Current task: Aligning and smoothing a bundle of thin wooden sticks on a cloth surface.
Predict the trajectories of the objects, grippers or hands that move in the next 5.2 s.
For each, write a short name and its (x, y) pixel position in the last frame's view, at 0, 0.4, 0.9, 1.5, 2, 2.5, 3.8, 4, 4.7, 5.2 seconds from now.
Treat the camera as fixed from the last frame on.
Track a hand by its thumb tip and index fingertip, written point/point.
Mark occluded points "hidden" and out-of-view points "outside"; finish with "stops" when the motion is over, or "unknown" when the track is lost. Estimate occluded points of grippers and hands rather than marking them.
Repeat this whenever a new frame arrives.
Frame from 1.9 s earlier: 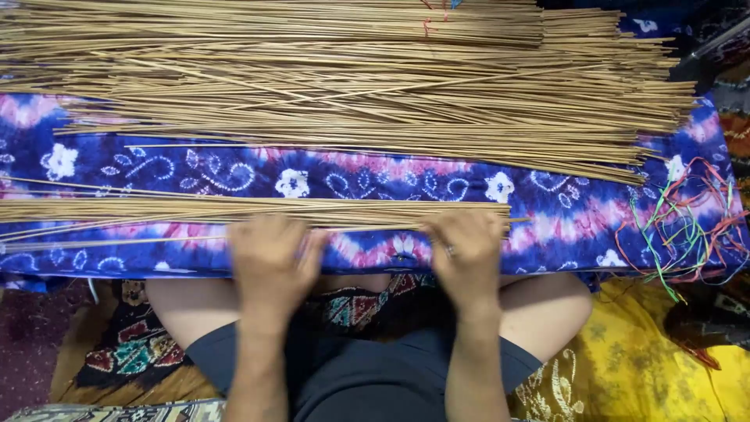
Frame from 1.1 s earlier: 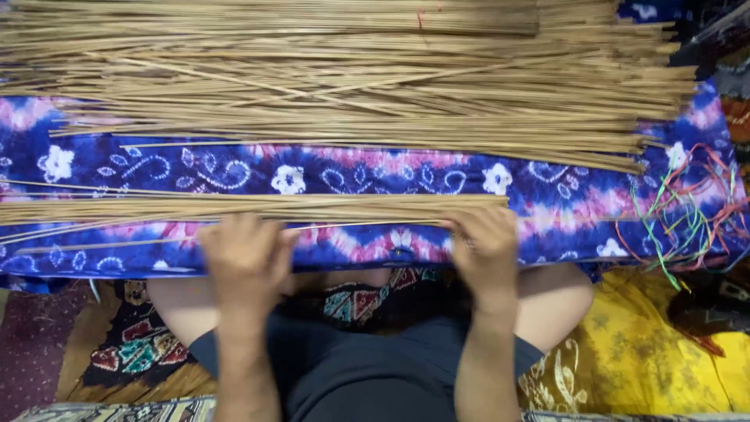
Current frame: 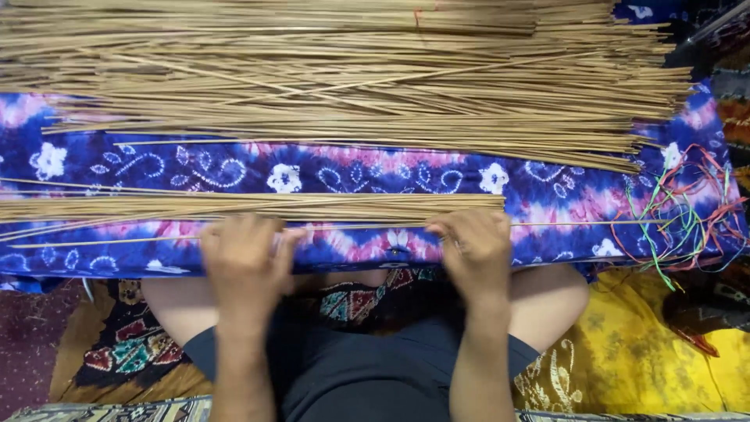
small bundle of thin wooden sticks: (260, 206) (262, 206) (261, 205) (252, 211) (244, 216) (246, 218) (254, 209) (257, 208) stops
left hand: (302, 229)/(281, 232) (286, 223)/(267, 241) (313, 221)/(302, 229) (291, 231)/(275, 237) (274, 238)/(255, 246) (296, 244)/(282, 253) (303, 222)/(290, 228) (300, 212)/(287, 219) (308, 206)/(290, 217) (306, 211)/(292, 224)
right hand: (428, 224)/(431, 230) (419, 222)/(423, 226) (455, 215)/(458, 216) (440, 231)/(445, 226) (427, 233)/(427, 230) (418, 246)/(411, 241) (384, 221)/(379, 215) (409, 206)/(396, 204) (400, 204)/(402, 206) (418, 212)/(406, 213)

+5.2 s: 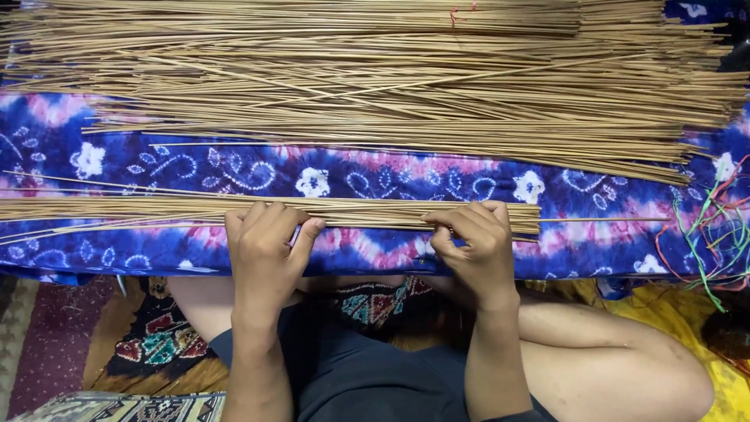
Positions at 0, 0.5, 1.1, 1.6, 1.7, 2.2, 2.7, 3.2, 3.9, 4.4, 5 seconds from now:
left hand: (324, 218)/(310, 229) (323, 217)/(309, 228) (348, 235)/(329, 233) (360, 233)/(351, 234) (367, 239)/(354, 237) (338, 228)/(323, 226) (286, 212)/(273, 219) (334, 228)/(319, 228) (305, 221)/(278, 235) (295, 212)/(273, 228) (268, 215)/(253, 217)
right hand: (438, 221)/(425, 223) (419, 225)/(417, 222) (420, 227)/(411, 229) (406, 230)/(404, 230) (401, 239)/(398, 235) (439, 230)/(435, 233) (455, 220)/(456, 224) (441, 225)/(439, 227) (466, 218)/(466, 223) (464, 214)/(468, 220) (501, 221)/(502, 218)

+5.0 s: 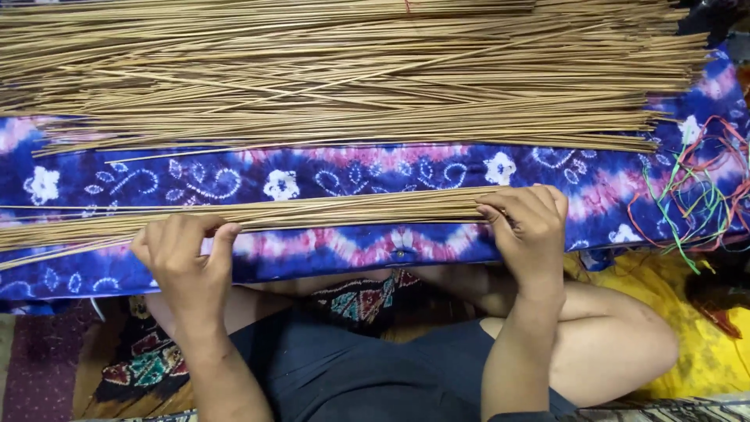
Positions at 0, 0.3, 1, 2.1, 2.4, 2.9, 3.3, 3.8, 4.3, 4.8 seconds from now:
small bundle of thin wooden sticks: (265, 216) (263, 219) (271, 220) (265, 220) (261, 222) (262, 219) (264, 220) (270, 228) (275, 221) (280, 231)
left hand: (242, 222)/(226, 226) (325, 228)/(313, 228) (314, 231)/(298, 204) (316, 229)/(288, 212) (317, 230)/(287, 211) (310, 233)/(288, 212) (270, 209)/(251, 228) (283, 218)/(275, 229) (325, 193)/(309, 221) (281, 220)/(268, 239)
right hand: (476, 205)/(477, 203) (432, 217)/(432, 216) (499, 196)/(484, 186) (468, 233)/(472, 207) (466, 236)/(478, 217) (479, 207)/(494, 214) (444, 222)/(458, 194) (574, 177)/(495, 155) (541, 197)/(511, 176) (561, 183)/(548, 195)

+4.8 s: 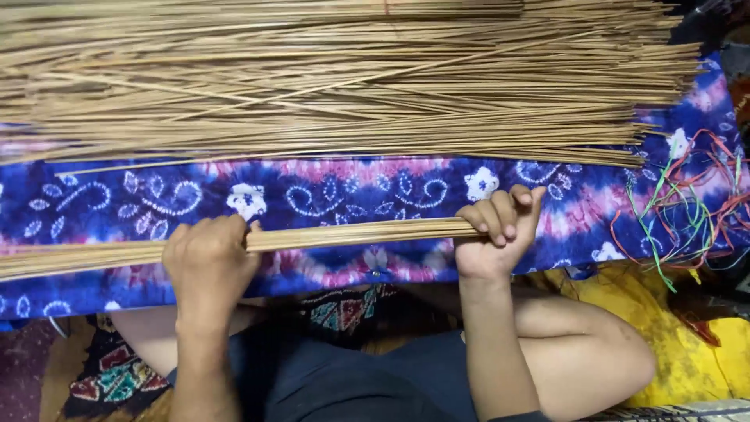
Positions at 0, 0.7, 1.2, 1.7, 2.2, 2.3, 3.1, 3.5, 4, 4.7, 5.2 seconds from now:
small bundle of thin wooden sticks: (248, 241) (244, 241) (239, 234) (239, 227) (245, 226) (245, 224) stops
left hand: (252, 227)/(238, 248) (233, 222)/(229, 242) (246, 221)/(241, 236) (291, 230)/(251, 227) (288, 229)/(248, 225) (289, 227)/(248, 223) (285, 220)/(243, 218) stops
right hand: (543, 192)/(530, 205) (450, 203)/(427, 208) (456, 230)/(453, 213) (453, 218)/(447, 202) (456, 217)/(456, 193) (461, 213)/(461, 189) (468, 209)/(479, 171) (468, 209)/(481, 168) (468, 213)/(483, 172) (473, 205)/(480, 178) (470, 207)/(472, 179)

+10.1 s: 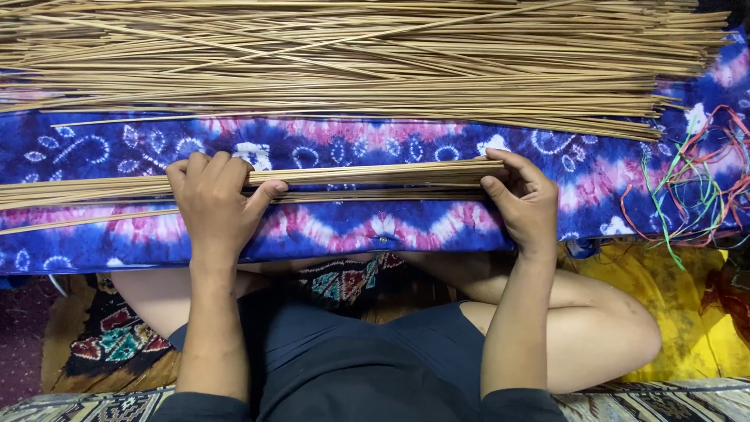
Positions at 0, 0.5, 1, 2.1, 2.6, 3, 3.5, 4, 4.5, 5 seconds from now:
small bundle of thin wooden sticks: (255, 179) (255, 181) (256, 181) (258, 183) (256, 189) (259, 194) (255, 193) (249, 200) stops
left hand: (294, 180)/(249, 179) (293, 181)/(248, 180) (295, 182)/(250, 177) (297, 182)/(253, 177) (303, 189)/(262, 182) (296, 207)/(264, 184) (297, 205)/(262, 188) (263, 200)/(243, 193) (263, 189)/(255, 205) (271, 189)/(261, 208)
right hand: (480, 180)/(491, 152) (478, 185)/(489, 152) (475, 190)/(489, 155) (482, 190)/(487, 151) (436, 200)/(439, 167) (443, 210)/(450, 186) (440, 229)/(458, 205) (468, 186)/(466, 182) (511, 172)/(467, 134) (561, 166)/(485, 145)

